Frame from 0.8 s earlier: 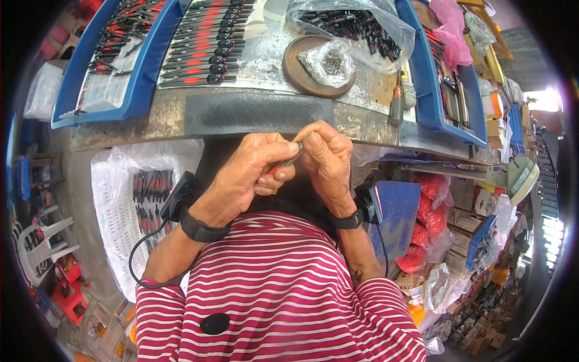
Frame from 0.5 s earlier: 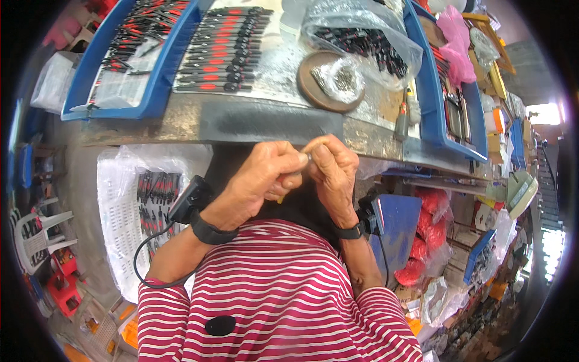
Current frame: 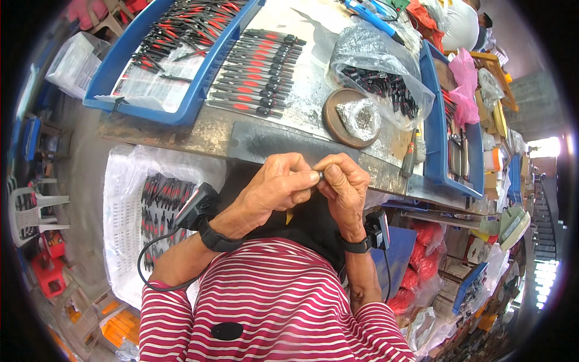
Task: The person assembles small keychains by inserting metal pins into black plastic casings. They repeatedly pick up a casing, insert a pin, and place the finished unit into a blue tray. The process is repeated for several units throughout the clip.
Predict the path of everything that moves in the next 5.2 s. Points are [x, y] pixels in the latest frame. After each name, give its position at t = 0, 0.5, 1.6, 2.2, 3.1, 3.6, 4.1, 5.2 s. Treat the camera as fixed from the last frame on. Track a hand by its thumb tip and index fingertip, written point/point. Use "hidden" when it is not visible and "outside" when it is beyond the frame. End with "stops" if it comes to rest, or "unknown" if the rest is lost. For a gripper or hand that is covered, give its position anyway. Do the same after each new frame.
red and black pen-shaped tool with black cap: [319, 176] [292, 171] [304, 70] [287, 29] [278, 33] stops
left hand: [316, 174]/[306, 181] [290, 165]/[290, 162] [174, 83]/[185, 71] [156, 78]/[165, 70] [164, 68]/[170, 64] [188, 82]/[191, 72] [196, 84]/[199, 75] [214, 73]/[214, 66]
right hand: [330, 165]/[316, 168] [299, 175]/[291, 157] [304, 75]/[309, 70] [310, 36]/[310, 34] [303, 33]/[299, 26] [329, 103]/[321, 93] [391, 163]/[384, 154] [355, 181]/[351, 170]

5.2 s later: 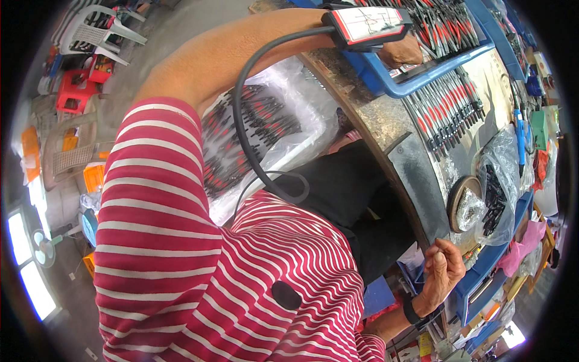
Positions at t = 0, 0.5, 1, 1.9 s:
left hand: [413, 68]/[415, 62] [443, 52]/[445, 49] [463, 181]/[459, 179] [419, 214]/[409, 212]
right hand: [439, 253]/[439, 240] [447, 247]/[445, 236] [460, 266]/[462, 258] [476, 276]/[477, 273]

